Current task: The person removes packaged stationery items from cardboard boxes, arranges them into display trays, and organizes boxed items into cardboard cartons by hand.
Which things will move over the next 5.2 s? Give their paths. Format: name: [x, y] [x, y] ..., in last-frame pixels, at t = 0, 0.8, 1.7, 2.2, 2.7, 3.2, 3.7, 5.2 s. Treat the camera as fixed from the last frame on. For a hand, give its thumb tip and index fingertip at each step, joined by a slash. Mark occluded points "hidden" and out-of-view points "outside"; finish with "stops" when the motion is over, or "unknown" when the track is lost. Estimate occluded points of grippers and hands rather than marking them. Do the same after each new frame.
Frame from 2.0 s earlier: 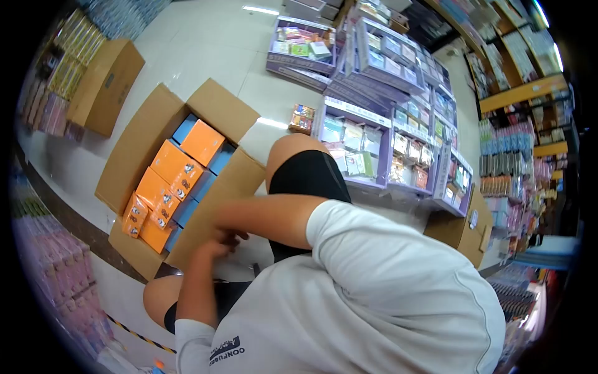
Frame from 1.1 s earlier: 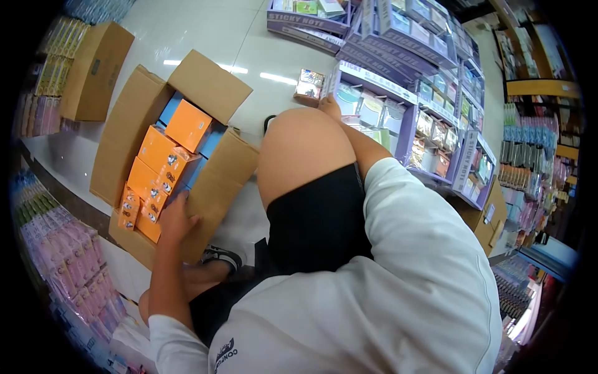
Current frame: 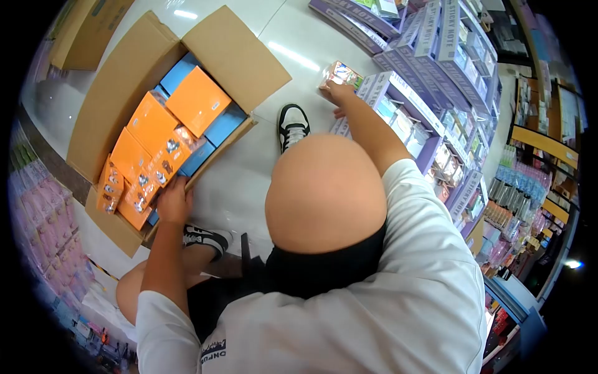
orange cartoon stationery box: [341, 79] [324, 77] [323, 80] [323, 80] [323, 80] [323, 80] [320, 79] [344, 93]
orange cartoon stationery box: [173, 154] [173, 154] [173, 154] [173, 154] [173, 154] [173, 154] [173, 154] [185, 153]
left hand: [190, 190]/[186, 183] [190, 190]/[187, 181] [192, 190]/[187, 181] [191, 188]/[187, 179] [198, 189]/[191, 180] [193, 188]/[186, 180] [194, 192]/[187, 181] [187, 170]/[168, 147]
right hand: [324, 82]/[347, 90] [318, 99]/[330, 81] [355, 105]/[362, 91] [328, 107]/[338, 95] [343, 142]/[344, 134] [322, 124]/[337, 103] [305, 108]/[318, 84] [313, 115]/[324, 95]

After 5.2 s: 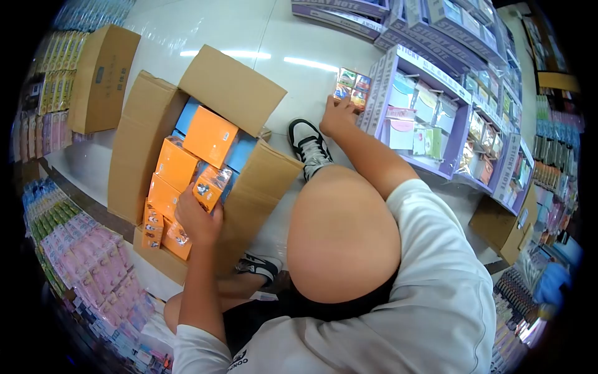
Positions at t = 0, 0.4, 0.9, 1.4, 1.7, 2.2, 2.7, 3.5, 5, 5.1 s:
orange cartoon stationery box: [352, 89] [356, 74] hidden hidden hidden [355, 75] stops
orange cartoon stationery box: [210, 186] [211, 186] [211, 185] [210, 184] [211, 186] [209, 183] [286, 351] [455, 257] [346, 109] [346, 109]
left hand: [214, 200]/[191, 184] [216, 198]/[190, 182] [219, 196]/[193, 184] [219, 195]/[193, 182] [221, 195]/[196, 182] [215, 199]/[190, 183] [278, 353]/outside [444, 343]/[426, 258] [332, 103]/[324, 94] [261, 111]/[260, 98]
right hand: [329, 121]/[335, 97] [326, 94]/[331, 80] [333, 251]/[302, 218] [335, 251]/[304, 215] [313, 146]/[286, 112] [458, 347]/[466, 273] [369, 369]/[355, 321] [478, 302]/[511, 211] [310, 128]/[308, 118] [269, 132]/[265, 121]

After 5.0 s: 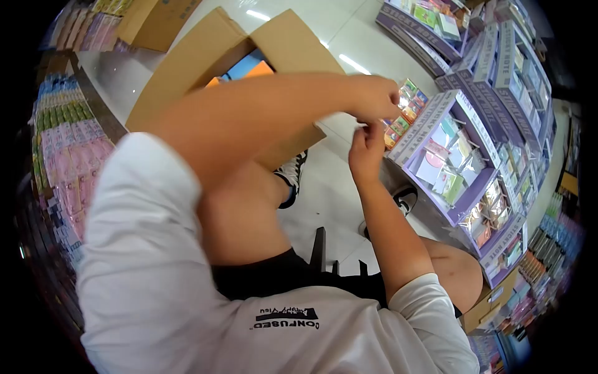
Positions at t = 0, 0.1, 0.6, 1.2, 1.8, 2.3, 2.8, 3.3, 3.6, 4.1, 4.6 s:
orange cartoon stationery box: hidden hidden [221, 101] [271, 46] [515, 155] [430, 247] [410, 275] [373, 334] [349, 318] [383, 149] [366, 104]
orange cartoon stationery box: [261, 70] [261, 70] [251, 95] [373, 103] [469, 234] [362, 317] [362, 317] [339, 335] [419, 345] [448, 183] [415, 68]
left hand: [392, 116]/[386, 105] [334, 94]/[335, 82] [229, 126]/[218, 80] [236, 8]/[290, 19] [527, 211]/[495, 171] [393, 239]/[430, 245] [392, 272]/[408, 279] [343, 345]/[377, 334] [328, 347]/[334, 308] [381, 174]/[370, 153] [370, 101]/[360, 86]
right hand: [359, 129]/[361, 119] [325, 116]/[326, 104] [249, 102]/[231, 88] [457, 82]/[399, 62] [553, 201]/[521, 188] [375, 300]/[400, 272] [446, 240]/[422, 214] [349, 355]/[359, 333] outside/[445, 339] [482, 200]/[452, 202] [430, 68]/[444, 73]

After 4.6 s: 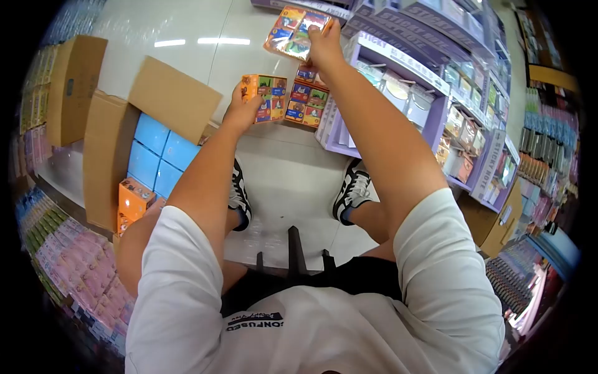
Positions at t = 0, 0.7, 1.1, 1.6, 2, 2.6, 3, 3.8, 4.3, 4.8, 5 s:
orange cartoon stationery box: [298, 35] [278, 47] [278, 54] [277, 61] stops
left hand: [263, 97]/[250, 84] [262, 99]/[257, 84] [278, 115]/[263, 121] [292, 113]/[290, 115] [311, 127]/[307, 130] [157, 322]/[141, 305] [229, 340]/[213, 337] [243, 277]/[216, 267] [205, 311]/[187, 291] [193, 311]/[177, 307] [156, 310]/[146, 309]
right hand: [310, 28]/[334, 22] [277, 61]/[280, 40] [278, 64]/[280, 33] [288, 70]/[294, 43] [293, 71]/[299, 49] [342, 201]/[338, 166] [392, 313]/[401, 308] [383, 213]/[382, 198] [369, 228]/[381, 215] [374, 220]/[386, 206] [381, 225]/[389, 214]

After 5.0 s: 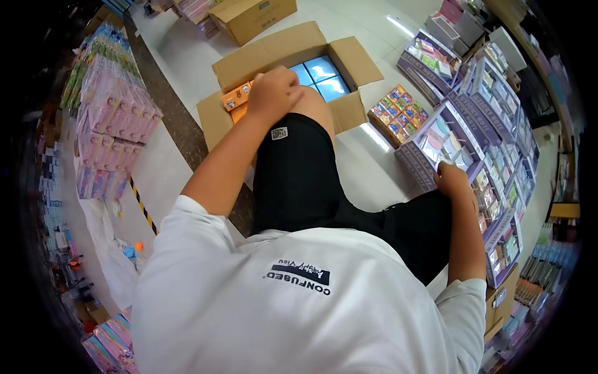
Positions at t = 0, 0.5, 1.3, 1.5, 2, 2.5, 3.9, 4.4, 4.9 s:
orange cartoon stationery box: [276, 108] [276, 108] [283, 76] [337, 83] [358, 124] [388, 114] [387, 147] [376, 183] [370, 175]
orange cartoon stationery box: [268, 85] [268, 85] [268, 85] [268, 85] [273, 83] [314, 53] [369, 120] [344, 166] [340, 162]
left hand: [304, 89]/[294, 84] [244, 115]/[234, 95] [284, 80]/[275, 60] [319, 94]/[328, 85] [283, 94]/[268, 68] [295, 58]/[306, 43] [379, 138]/[364, 97] [248, 241]/[248, 246] [258, 248]/[256, 249]
right hand: [437, 174]/[442, 173] [438, 200]/[441, 197] [378, 92]/[372, 97] [342, 64]/[336, 69] [368, 100]/[366, 99] [411, 101]/[393, 100] [428, 133]/[398, 119] [414, 144]/[370, 128] [405, 137]/[367, 127]

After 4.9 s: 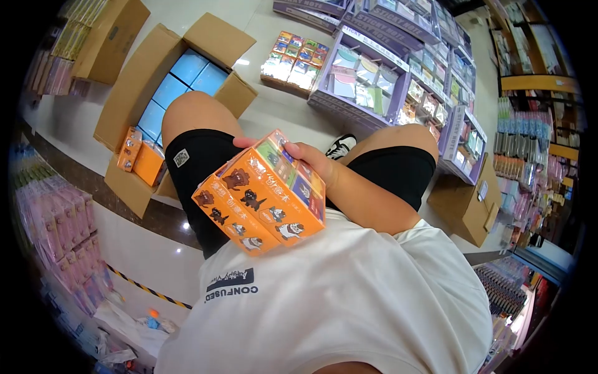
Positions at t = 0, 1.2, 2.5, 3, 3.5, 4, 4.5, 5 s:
orange cartoon stationery box: [274, 190] [277, 172] [313, 45] [313, 47] [309, 45] [304, 44] stops
orange cartoon stationery box: [229, 213] [225, 208] [283, 34] [292, 41] [285, 37] stops
orange cartoon stationery box: [129, 150] [129, 150] [129, 150] [129, 150] [131, 149] [133, 148] [118, 129] [250, 26]
left hand: [233, 269]/[232, 270] [188, 205]/[177, 170] [280, 25]/[272, 23] [287, 43]/[278, 29] outside [141, 147]/[129, 130] [106, 127]/[95, 124] [145, 124]/[125, 124]
right hand: [285, 144]/[240, 146] [297, 139]/[257, 151] [316, 38]/[320, 31] [308, 49]/[312, 32] [275, 10]/[275, 4] [197, 80]/[197, 76] [175, 67]/[179, 62] [258, 11]/[243, 17]

